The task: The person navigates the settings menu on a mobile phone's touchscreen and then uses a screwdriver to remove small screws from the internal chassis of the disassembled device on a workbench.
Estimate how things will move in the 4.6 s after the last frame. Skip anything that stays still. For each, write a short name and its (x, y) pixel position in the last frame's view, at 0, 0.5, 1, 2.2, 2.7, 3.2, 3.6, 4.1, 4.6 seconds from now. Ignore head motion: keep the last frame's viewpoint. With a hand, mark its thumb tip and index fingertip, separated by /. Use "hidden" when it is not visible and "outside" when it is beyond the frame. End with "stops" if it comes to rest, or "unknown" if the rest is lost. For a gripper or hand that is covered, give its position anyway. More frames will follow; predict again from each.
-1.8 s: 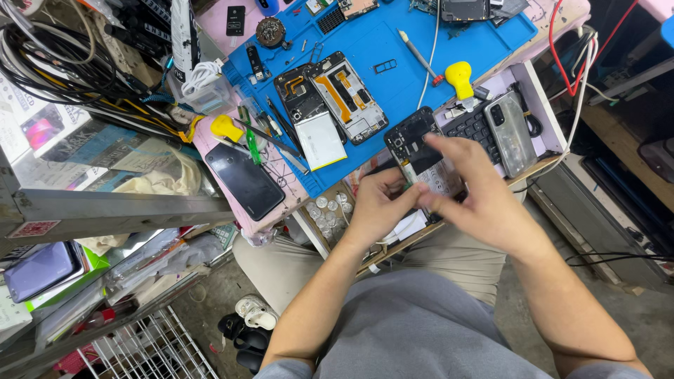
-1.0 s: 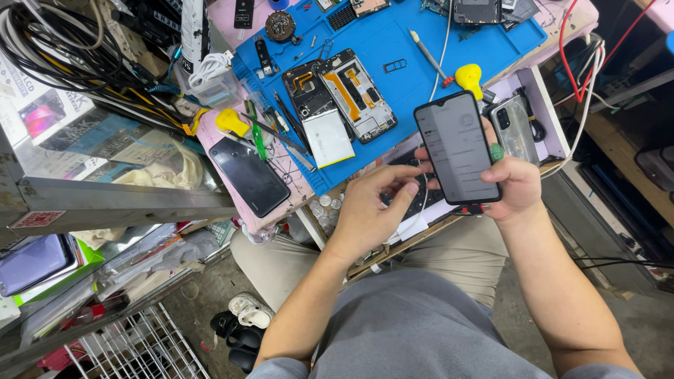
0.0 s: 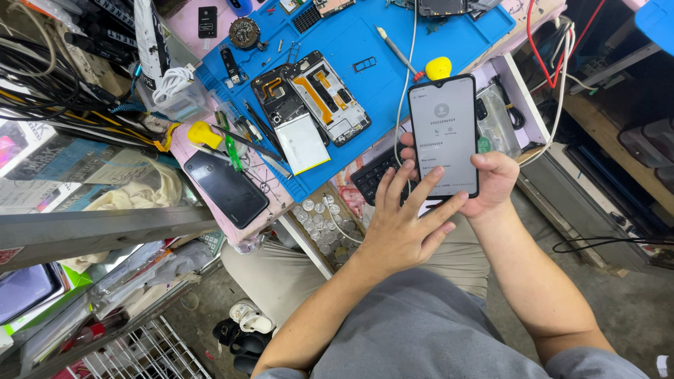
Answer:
black smartphone with no back cover: (443, 138) (433, 140) (432, 142) (426, 153) (430, 152) (428, 157) (429, 158) (436, 157) (431, 161)
left hand: (452, 226)/(465, 199) (408, 215)/(420, 191) (415, 222)/(425, 201) (397, 211)/(388, 182) (430, 233)/(437, 214) (435, 237)/(444, 220) (434, 237)/(442, 218) (426, 237)/(432, 218) (438, 240)/(443, 218)
right hand: (481, 159)/(423, 125) (474, 139)/(413, 122) (472, 142)/(415, 123) (469, 152)/(407, 131) (475, 153)/(412, 130) (471, 161)/(410, 131) (471, 164)/(411, 132) (477, 161)/(415, 133) (474, 165)/(411, 139)

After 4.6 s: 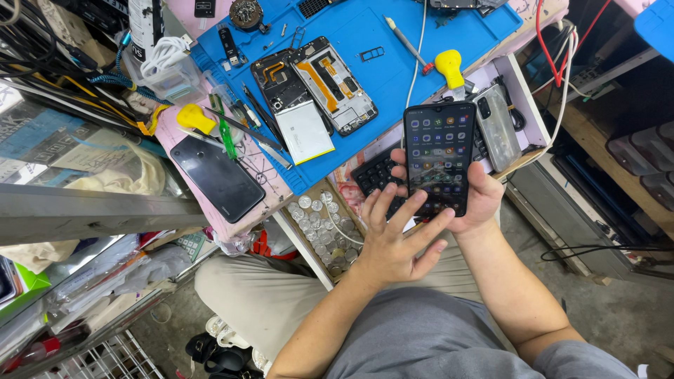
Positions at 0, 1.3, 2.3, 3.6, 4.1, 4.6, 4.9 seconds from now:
black smartphone with no back cover: (438, 160) (437, 168) (436, 168) (422, 180) stops
left hand: (444, 241)/(451, 217) (438, 234)/(430, 211) (433, 235)/(434, 205) (433, 184)/(431, 139) (418, 205)/(416, 171) (428, 188)/(427, 147) (423, 192)/(417, 148)
right hand: (483, 164)/(417, 139) (481, 169)/(414, 150) (478, 168)/(414, 155) (461, 185)/(429, 144) (471, 177)/(417, 152) (468, 181)/(424, 152) (465, 179)/(421, 153)

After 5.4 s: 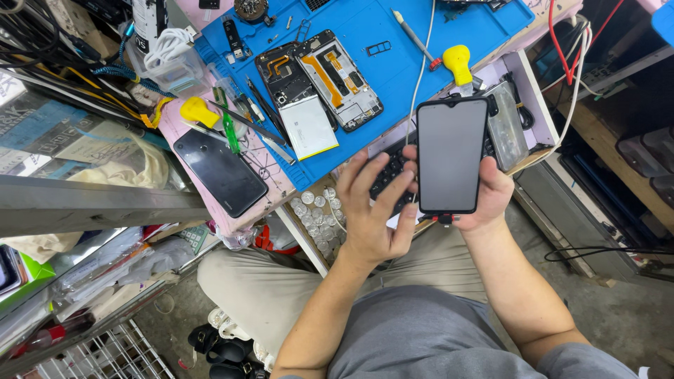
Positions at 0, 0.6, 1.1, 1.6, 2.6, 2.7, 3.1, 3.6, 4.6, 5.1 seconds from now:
black smartphone with no back cover: (451, 156) (455, 152) (445, 159) (450, 156) (448, 159) (447, 159) (435, 168) (440, 163) (439, 162) (445, 157)
left hand: (413, 202)/(409, 173) (421, 220)/(424, 196) (431, 217)/(431, 182) (418, 213)/(418, 184) (423, 216)/(418, 180) (422, 213)/(416, 176) (421, 199)/(415, 157) (419, 207)/(402, 162) (420, 208)/(413, 169) (416, 233)/(422, 216)
right hand: (495, 160)/(434, 135) (498, 154)/(436, 130) (490, 162)/(428, 140) (496, 159)/(429, 134) (492, 161)/(428, 137) (491, 160)/(429, 137) (476, 173)/(423, 147) (486, 167)/(426, 150) (483, 165)/(425, 143) (489, 159)/(425, 136)

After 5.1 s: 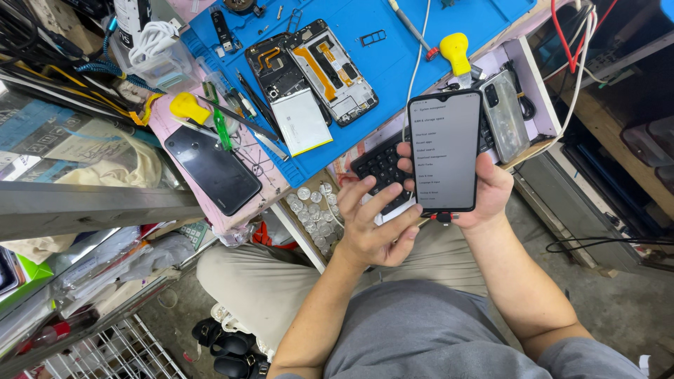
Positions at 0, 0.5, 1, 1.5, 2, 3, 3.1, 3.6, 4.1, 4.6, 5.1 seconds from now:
left hand: (416, 230)/(421, 212) (420, 221)/(428, 201) (411, 222)/(413, 196) (411, 218)/(411, 188) (418, 218)/(422, 188) (418, 220)/(418, 188) (416, 221)/(419, 190) (408, 225)/(404, 213) (427, 230)/(427, 203) (416, 212)/(413, 175) (424, 235)/(430, 209)
right hand: (490, 153)/(424, 130) (491, 154)/(422, 131) (487, 155)/(423, 131) (486, 158)/(422, 133) stops

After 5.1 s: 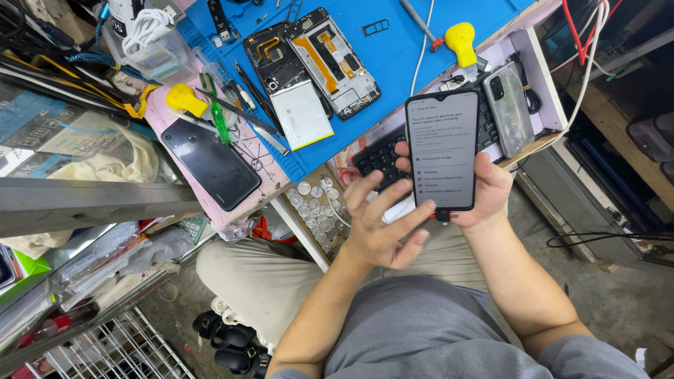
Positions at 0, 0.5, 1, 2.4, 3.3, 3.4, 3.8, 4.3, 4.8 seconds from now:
black smartphone with no back cover: (442, 152) (442, 152) (442, 151) (433, 142) (455, 101) (444, 105) (449, 120) (466, 121) (465, 118)
left hand: (427, 233)/(433, 206) (432, 235)/(439, 209) (412, 228)/(419, 204) (478, 343)/(494, 337) (396, 255)/(403, 249) (394, 256)/(402, 250) (382, 252)/(395, 249) (385, 248)/(395, 246) (386, 246)/(394, 246)
right hand: (489, 153)/(421, 130) (489, 154)/(423, 132) (487, 152)/(421, 129) (475, 144)/(413, 125) (514, 115)/(448, 61) (502, 125)/(459, 53) (494, 138)/(474, 65) (517, 132)/(452, 87) (519, 127)/(452, 82)

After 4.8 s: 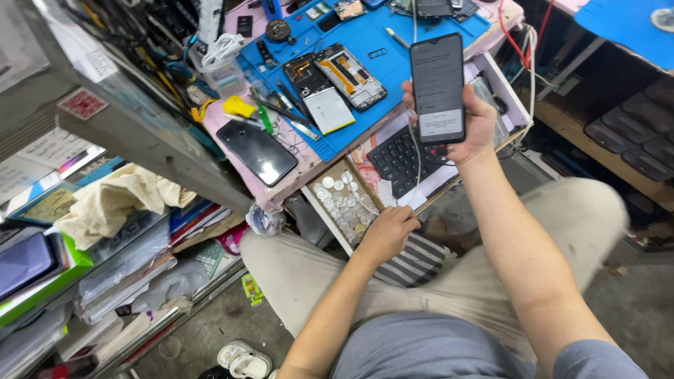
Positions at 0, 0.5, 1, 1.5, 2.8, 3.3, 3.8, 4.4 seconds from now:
black smartphone with no back cover: (438, 91) (419, 72) (438, 80) (441, 117) (446, 122) (447, 123) (444, 122) (440, 123)
left hand: (410, 231)/(417, 227) (409, 234)/(419, 229) (415, 225)/(421, 220) (438, 210)/(442, 193) (440, 191)/(425, 156) (419, 219)/(409, 190) (418, 215)/(408, 193) (417, 217)/(413, 199)
right hand: (473, 81)/(423, 73) (452, 60)/(406, 50) (477, 70)/(424, 58) (477, 108)/(424, 101) (481, 115)/(426, 107) (483, 117)/(429, 105) (479, 117)/(425, 106) (475, 116)/(417, 110)

